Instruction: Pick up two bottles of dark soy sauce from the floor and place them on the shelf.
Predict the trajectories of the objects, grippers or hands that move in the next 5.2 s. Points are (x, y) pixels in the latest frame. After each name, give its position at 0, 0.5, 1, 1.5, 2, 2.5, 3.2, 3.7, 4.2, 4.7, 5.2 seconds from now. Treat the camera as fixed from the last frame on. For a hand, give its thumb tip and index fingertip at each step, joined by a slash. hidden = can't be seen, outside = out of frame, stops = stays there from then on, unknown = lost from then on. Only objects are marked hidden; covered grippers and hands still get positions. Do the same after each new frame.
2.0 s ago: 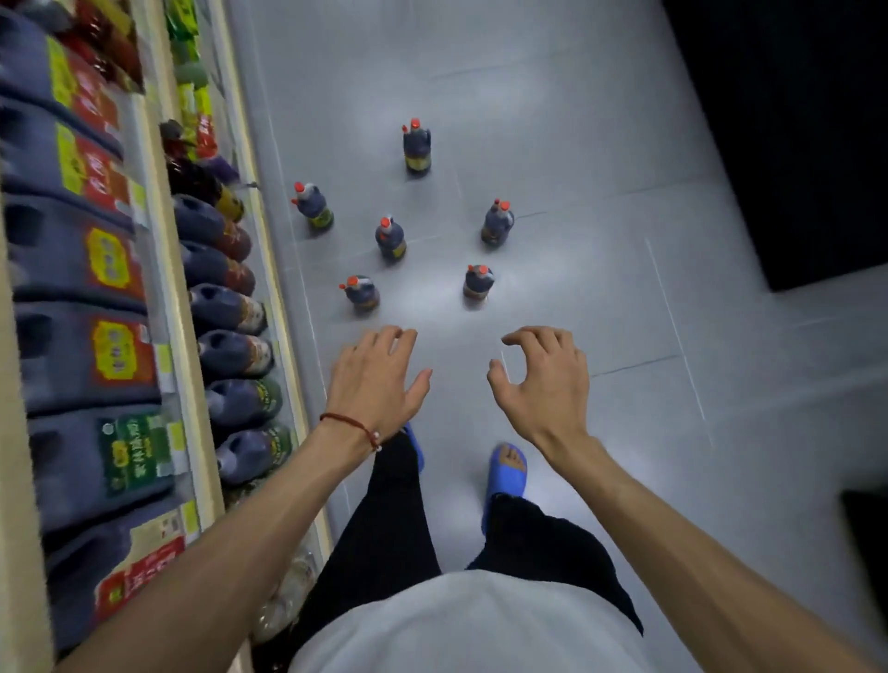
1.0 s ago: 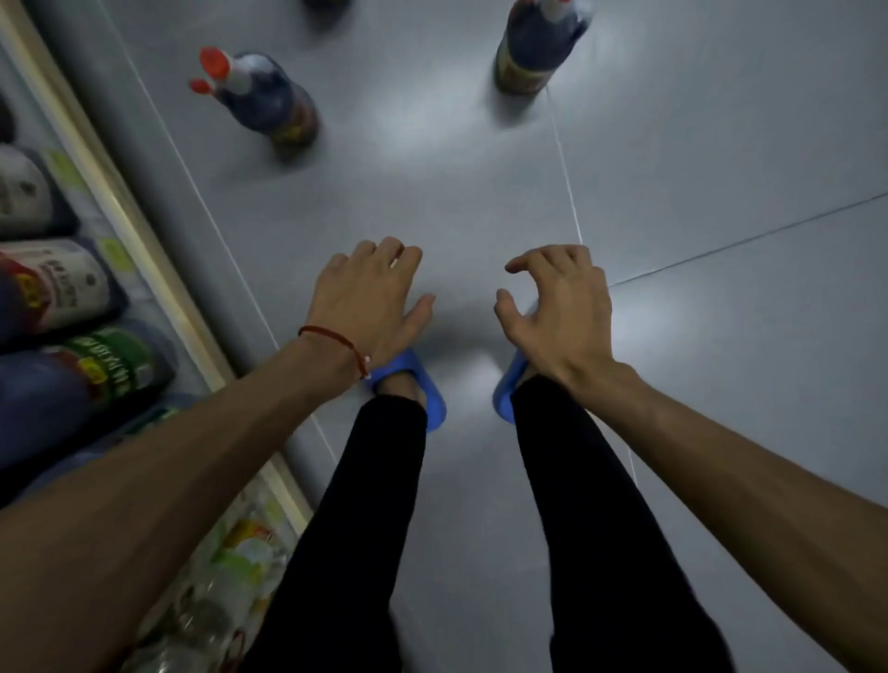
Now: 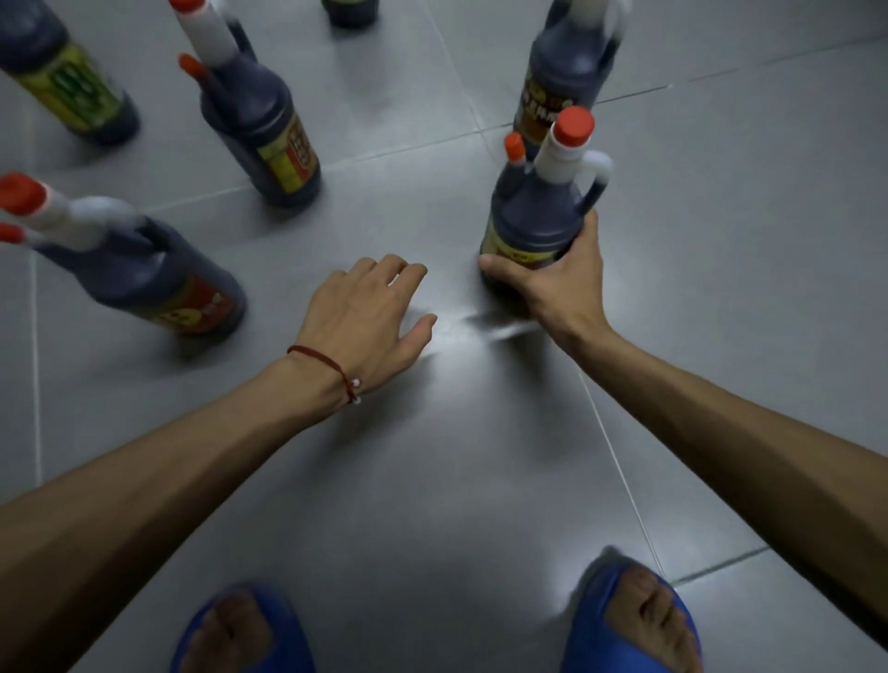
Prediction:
dark soy sauce bottle with red cap and yellow and dark red label: (538, 208) (434, 280) (233, 262) (232, 268) (176, 238) hidden hidden hidden hidden hidden hidden
dark soy sauce bottle with red cap and orange-red label with yellow circle: (139, 271) (139, 271) (139, 271) (143, 265) (4, 299) hidden hidden hidden hidden hidden hidden
left hand: (432, 313)/(414, 269) (357, 337)/(327, 283) (186, 320)/(74, 283) (205, 284)/(122, 255) (71, 304)/(4, 272) unknown
right hand: (483, 256)/(557, 199) (396, 323)/(458, 242) (236, 318)/(292, 227) (238, 320)/(294, 234) (206, 321)/(256, 213) unknown

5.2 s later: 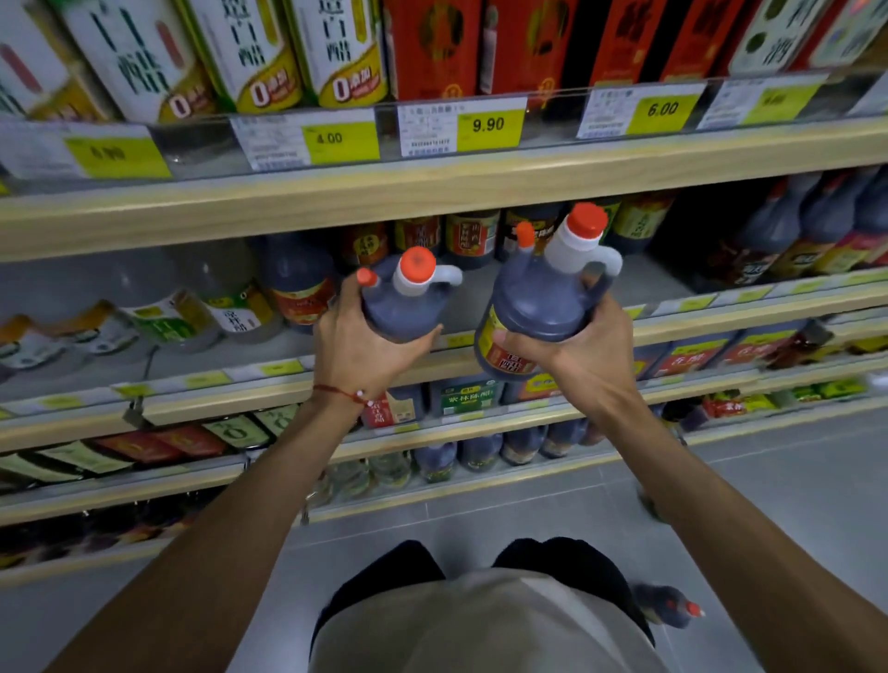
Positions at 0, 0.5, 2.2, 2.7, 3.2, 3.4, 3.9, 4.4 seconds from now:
dark soy sauce bottle with red cap and yellow and dark red label: (541, 298) (515, 324) (497, 273) (465, 264) (443, 259) (442, 259) (439, 265) (439, 265)
dark soy sauce bottle with red cap and orange-red label with yellow circle: (402, 300) (378, 272) (372, 273) (372, 273) (372, 273) (372, 273) (372, 273) (365, 280)
left hand: (437, 322)/(375, 279) (416, 294)/(362, 269) (490, 312)/(452, 264) (461, 304)/(419, 252) (442, 297)/(415, 269) (427, 312)/(411, 282) (369, 321)/(339, 294) (366, 307)/(351, 291)
right hand: (502, 333)/(548, 288) (481, 355)/(529, 309) (484, 308)/(512, 259) (451, 297)/(474, 258) (428, 280)/(454, 249) (430, 289)/(457, 256) (405, 329)/(415, 298) (386, 327)/(396, 291)

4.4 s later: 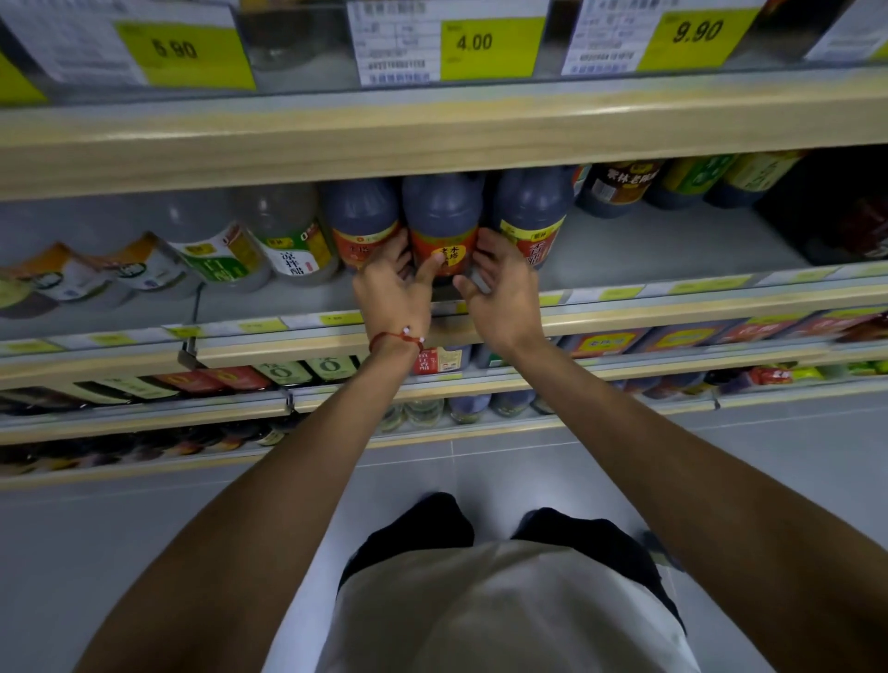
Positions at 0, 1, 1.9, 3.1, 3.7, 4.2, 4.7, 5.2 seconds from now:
left hand: (439, 257)/(422, 237) (510, 271)/(489, 234) (510, 260)/(494, 241) (646, 576)/(676, 510) outside outside outside/(740, 672) outside/(681, 662)
right hand: (460, 283)/(473, 240) (531, 265)/(555, 221) (537, 257)/(550, 230) (692, 638)/(725, 633) outside outside outside outside

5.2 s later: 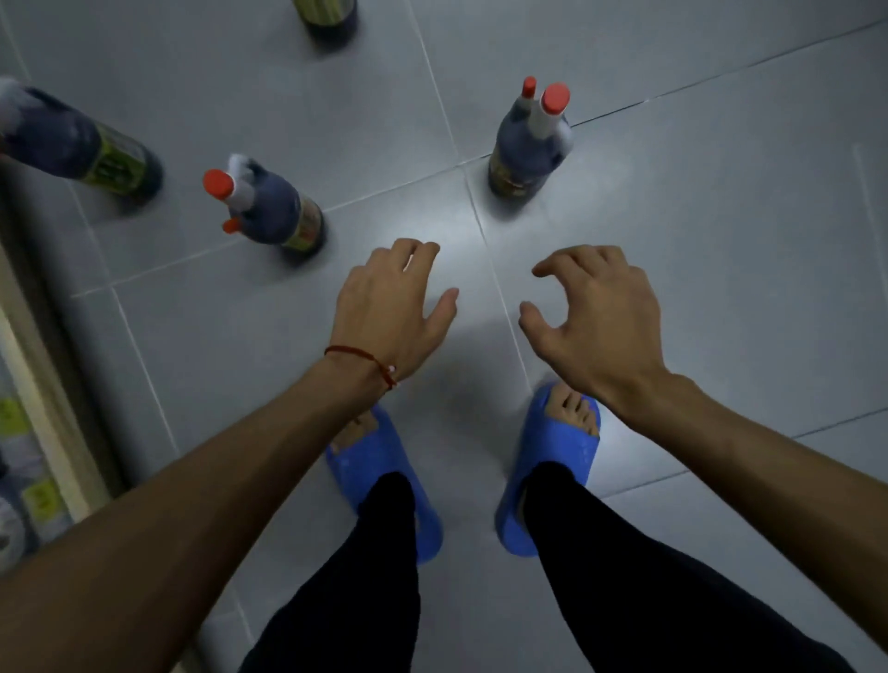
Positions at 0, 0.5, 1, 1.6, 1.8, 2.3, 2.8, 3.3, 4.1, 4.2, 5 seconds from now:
dark soy sauce bottle with red cap and dark brown label: (529, 147) (529, 147) (532, 145) (429, 203) (399, 208) (376, 207) (316, 205) hidden hidden hidden hidden
dark soy sauce bottle with red cap and yellow label with red square: (271, 210) (271, 210) (271, 210) (271, 210) (271, 210) (265, 207) (184, 284) hidden hidden hidden hidden
left hand: (453, 287)/(428, 250) (458, 215)/(442, 181) (458, 201)/(440, 166) (372, 256)/(355, 232) (327, 270)/(297, 261) (310, 211)/(243, 197) (236, 285)/(160, 277) unknown
right hand: (528, 303)/(543, 276) (511, 229)/(545, 189) (494, 167)/(554, 127) (408, 234)/(446, 179) (379, 238)/(416, 181) (364, 229)/(393, 164) (311, 262)/(341, 162) unknown

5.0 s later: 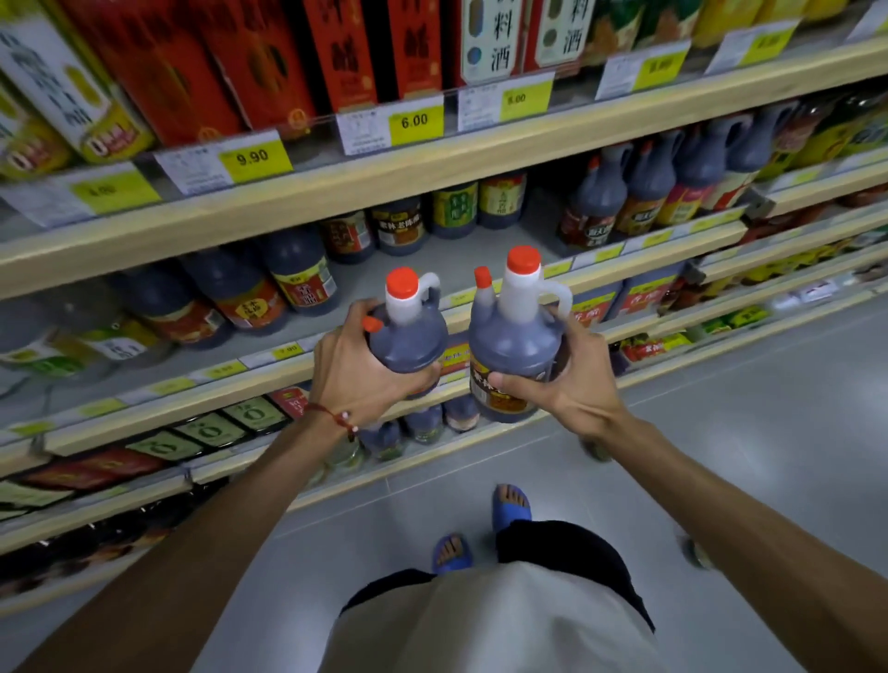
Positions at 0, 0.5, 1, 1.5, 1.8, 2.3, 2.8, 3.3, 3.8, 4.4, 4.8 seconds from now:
dark soy sauce bottle with red cap and dark brown label: (512, 340) (481, 292) (457, 285) (460, 290) (455, 302) (448, 320) (455, 320) (472, 277) (441, 244) (428, 233) (424, 239)
dark soy sauce bottle with red cap and yellow label with red square: (408, 330) (383, 272) (372, 258) (367, 256) stops
left hand: (437, 360)/(388, 311) (404, 295)/(360, 237) (399, 283)/(358, 238) (391, 266)/(348, 230) (390, 267)/(349, 240) (352, 288)/(348, 281) (440, 381)/(439, 317) (479, 328)/(443, 270) (425, 279)/(395, 238) (423, 263)/(393, 229) (403, 292)/(394, 262)
right hand: (493, 370)/(528, 314) (463, 322)/(494, 271) (442, 314)/(471, 270) (445, 319)/(476, 269) (439, 331)/(473, 284) (432, 353)/(467, 299) (451, 360)/(463, 317) (468, 327)/(477, 277) (443, 280)/(455, 231) (422, 253)/(435, 221) (443, 268)/(451, 240)

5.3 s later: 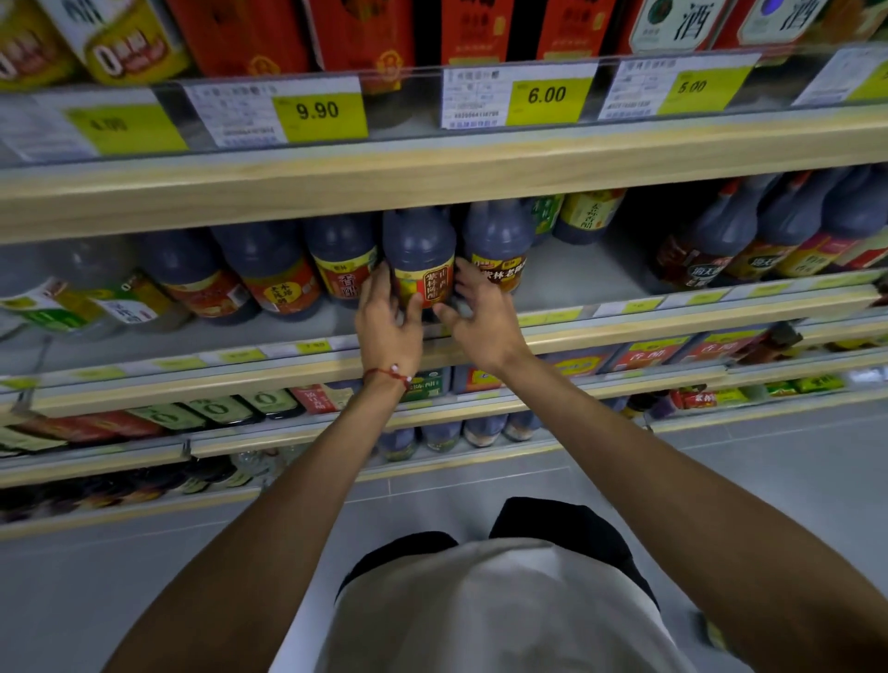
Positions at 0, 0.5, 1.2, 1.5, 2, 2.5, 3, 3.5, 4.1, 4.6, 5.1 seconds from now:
left hand: (416, 297)/(391, 259) (402, 284)/(389, 265) (439, 303)/(428, 283) (493, 285)/(466, 259) (477, 277)/(456, 258) (476, 274)/(453, 258) (500, 304)/(485, 273) (499, 400)/(502, 350) outside/(645, 611) outside outside
right hand: (441, 308)/(451, 263) (425, 287)/(449, 265) (498, 299)/(505, 289) (500, 287)/(522, 246) (485, 277)/(508, 246) (479, 281)/(509, 251) (541, 323)/(546, 297) (530, 428)/(564, 402) outside outside outside

